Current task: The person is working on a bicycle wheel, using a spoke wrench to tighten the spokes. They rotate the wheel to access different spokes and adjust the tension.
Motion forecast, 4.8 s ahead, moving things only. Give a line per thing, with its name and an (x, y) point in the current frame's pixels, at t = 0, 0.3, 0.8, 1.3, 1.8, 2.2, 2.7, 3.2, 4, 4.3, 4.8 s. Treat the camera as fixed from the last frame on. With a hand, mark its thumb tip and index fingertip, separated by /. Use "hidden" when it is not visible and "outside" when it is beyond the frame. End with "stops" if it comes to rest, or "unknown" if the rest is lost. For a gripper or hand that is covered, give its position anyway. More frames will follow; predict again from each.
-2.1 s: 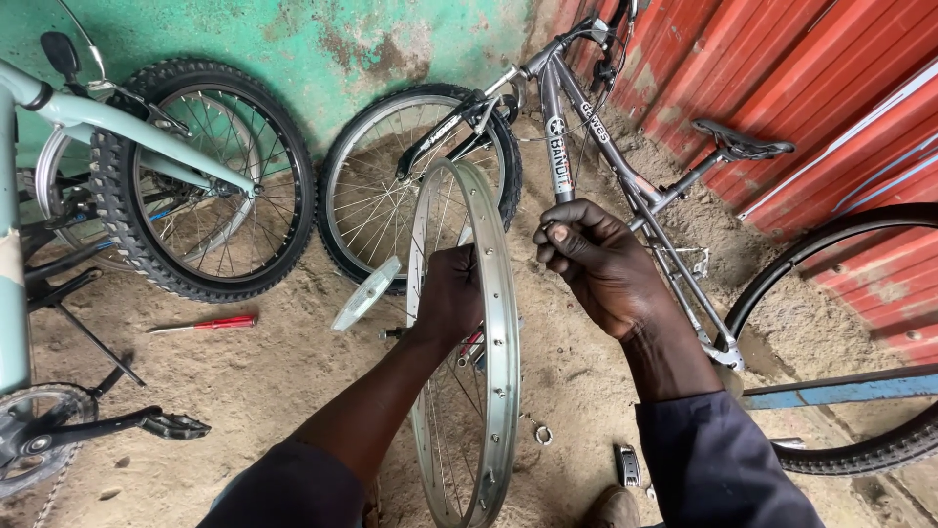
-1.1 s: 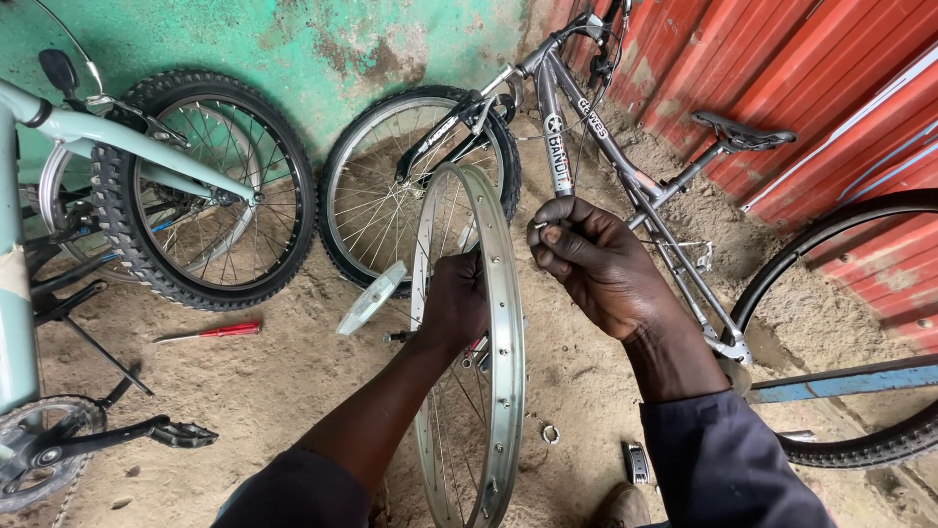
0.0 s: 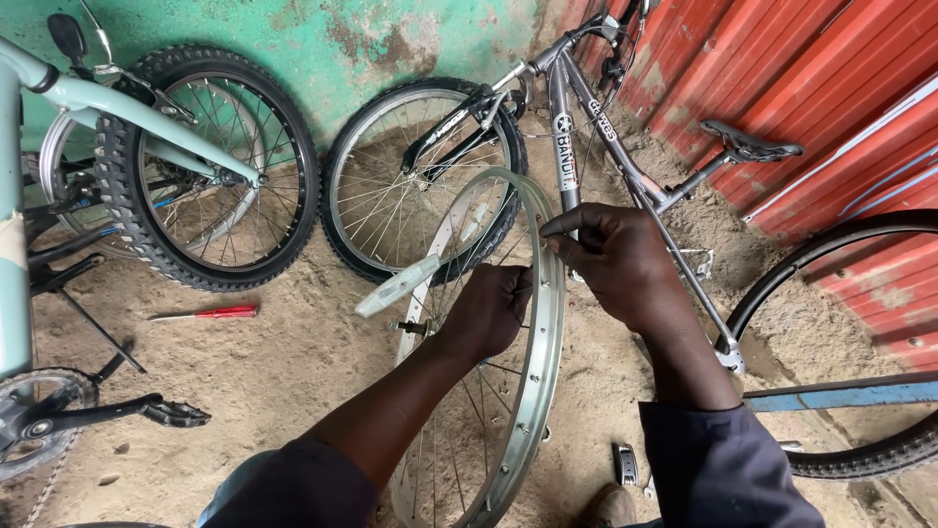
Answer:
silver spoked bicycle wheel without tire: (476, 355) (478, 354) (478, 354) (478, 356) (480, 359) (480, 359) (480, 359) (480, 358) (454, 339) stops
left hand: (534, 278)/(524, 308) (533, 276)/(524, 312) (527, 292)/(517, 313) (527, 295)/(517, 315) (528, 295)/(519, 318) (530, 296)/(520, 320) (529, 298)/(523, 319) (528, 298)/(522, 317) (481, 238)/(487, 256) (477, 231)/(482, 260) (472, 235)/(482, 246)
right hand: (550, 245)/(541, 233) (555, 251)/(545, 242) (558, 256)/(547, 246) (558, 254)/(552, 245) (555, 260)/(547, 249) (564, 261)/(558, 252) (566, 258)/(561, 253) (556, 257)/(557, 251) (538, 230)/(537, 244) (550, 219)/(539, 230) (551, 240)/(536, 232)

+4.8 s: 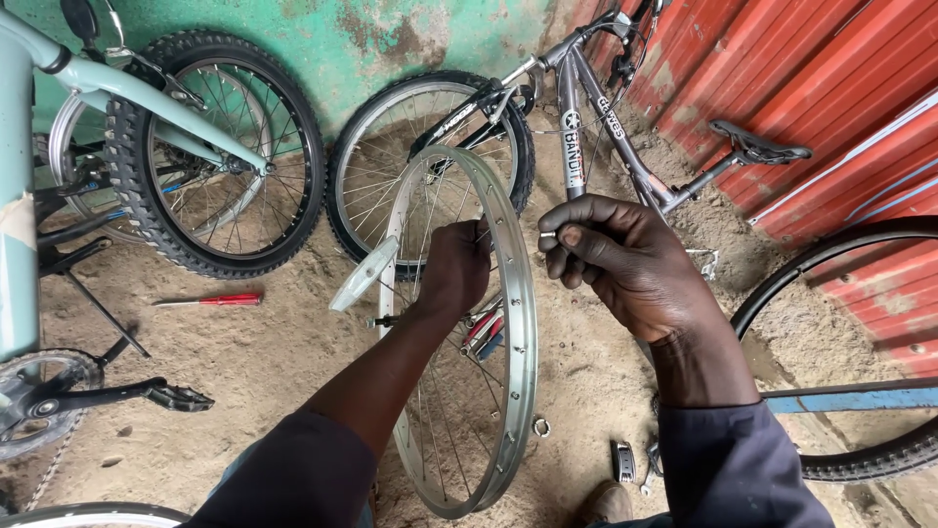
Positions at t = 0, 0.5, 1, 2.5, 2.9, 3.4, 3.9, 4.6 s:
silver spoked bicycle wheel without tire: (460, 330) (460, 328) (460, 325) (455, 322) (458, 313) stops
small metal spoke nipple: (547, 235) (517, 257) hidden hidden hidden hidden hidden hidden
right hand: (565, 235)/(550, 226) (532, 262)/(523, 251) (522, 264)/(518, 254) (506, 305)/(525, 245) (507, 303)/(524, 257) (501, 295)/(528, 255) (526, 282)/(521, 257) (535, 280)/(535, 263)

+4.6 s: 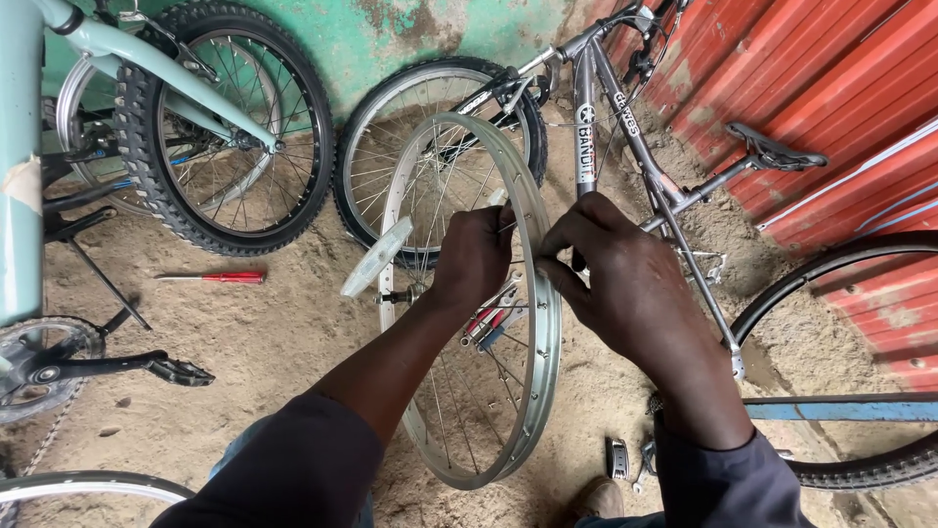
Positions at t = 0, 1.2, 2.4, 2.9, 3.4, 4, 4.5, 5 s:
silver spoked bicycle wheel without tire: (471, 299) (472, 303) (567, 239) (528, 246) (515, 251) (508, 254) (508, 259) (504, 260)
left hand: (512, 220)/(514, 240) (510, 225)/(516, 238) (565, 272)/(549, 256) (528, 239)/(509, 251) (504, 228)/(493, 245) (491, 249)/(488, 234) (493, 260)/(497, 231) (486, 254)/(492, 223)
right hand: (554, 272)/(555, 255) (543, 282)/(541, 246) (703, 174)/(732, 157) (642, 192)/(649, 193) (550, 262)/(556, 264) (555, 252)/(563, 256) stops

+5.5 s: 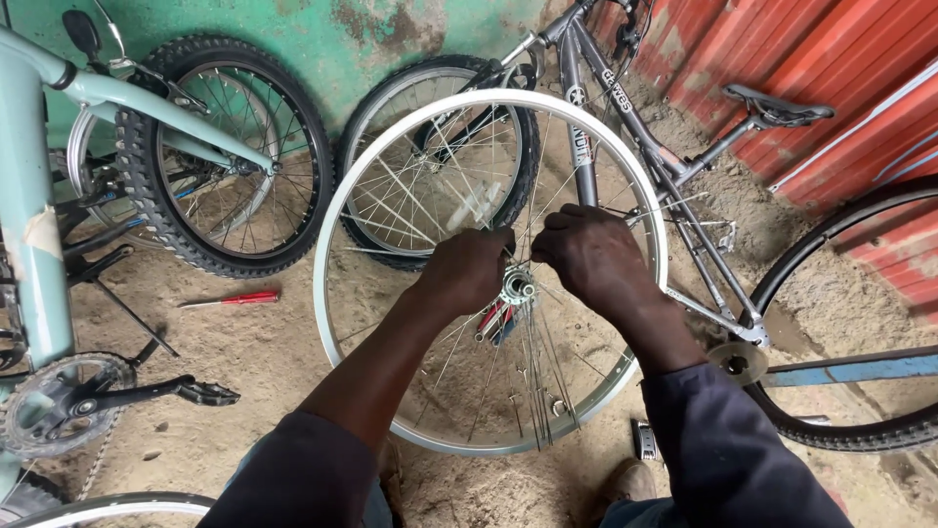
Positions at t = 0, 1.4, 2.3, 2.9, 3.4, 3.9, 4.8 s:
silver spoked bicycle wheel without tire: (497, 274) (490, 265) (501, 261) (496, 250) (513, 242) (518, 245) (521, 285)
left hand: (495, 262)/(507, 241) (489, 246)/(490, 251) (496, 243)/(499, 247) (484, 226)/(488, 238) (490, 222)/(493, 234) (507, 236)/(509, 245) (517, 261)/(518, 270)
right hand: (532, 248)/(553, 265) (552, 249)/(544, 233) (527, 262)/(535, 246) (536, 264)/(532, 255) (542, 240)/(533, 247) (543, 229)/(543, 228) (595, 196)/(590, 194)

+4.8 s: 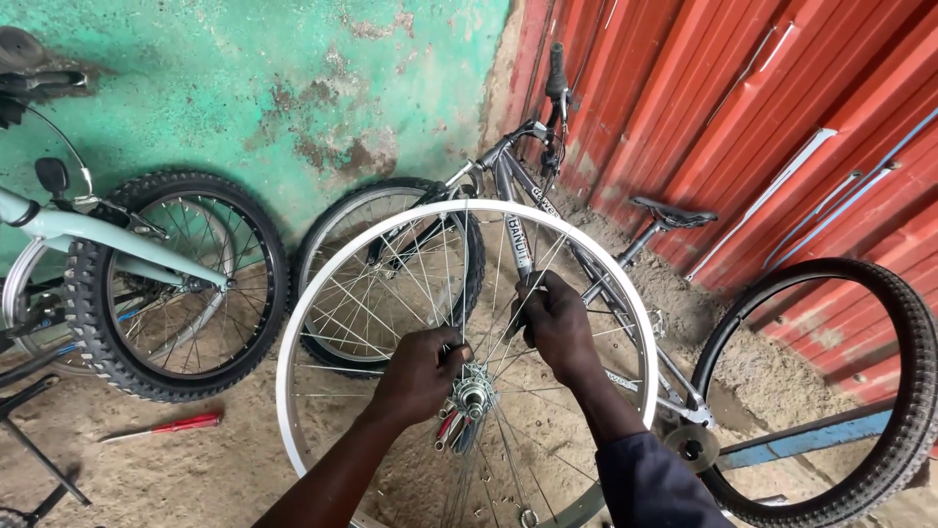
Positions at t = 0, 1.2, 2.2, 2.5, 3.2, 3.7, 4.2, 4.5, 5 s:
silver spoked bicycle wheel without tire: (469, 378) (495, 388) (472, 365) (472, 365) (454, 372) (428, 338) (467, 373) (461, 384) (468, 380)
left hand: (463, 356)/(465, 364) (475, 356)/(477, 362) (463, 344)/(469, 351) (464, 344)/(470, 346) (461, 337)/(457, 349) (419, 308)/(432, 323) (469, 350)/(468, 353) (466, 344)/(461, 357) (464, 337)/(475, 343)
right hand: (526, 292)/(522, 290) (506, 296)/(501, 256) (498, 304)/(499, 291) (486, 309)/(486, 294) (492, 295)/(486, 289) (531, 357)/(538, 382) (468, 326)/(471, 324) (477, 322)/(480, 329) (496, 315)/(505, 338)

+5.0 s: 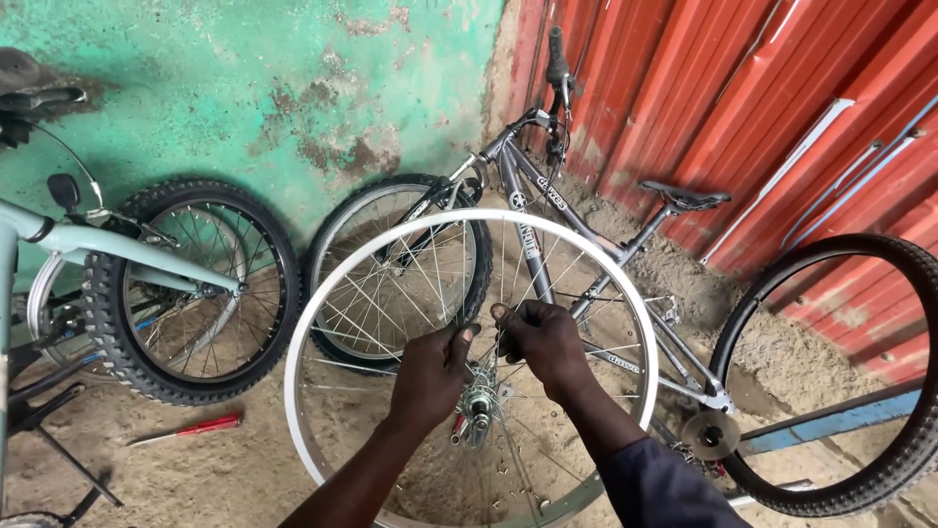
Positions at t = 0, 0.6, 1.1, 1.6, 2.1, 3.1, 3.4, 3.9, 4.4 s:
silver spoked bicycle wheel without tire: (472, 378) (499, 353) (542, 341) (493, 375) (504, 361) (515, 353) (515, 354) (518, 351) (523, 338)
left hand: (466, 335)/(478, 341) (503, 362)/(495, 370) (424, 283)/(437, 318) (479, 322)/(491, 339) (474, 319)/(483, 347) (495, 329)/(506, 355) (498, 328)/(507, 356) (499, 328)/(503, 358) (501, 331)/(516, 344)
right hand: (498, 312)/(508, 335) (527, 298)/(523, 306) (519, 304)/(532, 322) (513, 320)/(514, 329) (500, 319)/(511, 330) (532, 285)/(526, 298) (530, 286)/(524, 298) (534, 283)/(528, 296) (541, 275)/(534, 286)

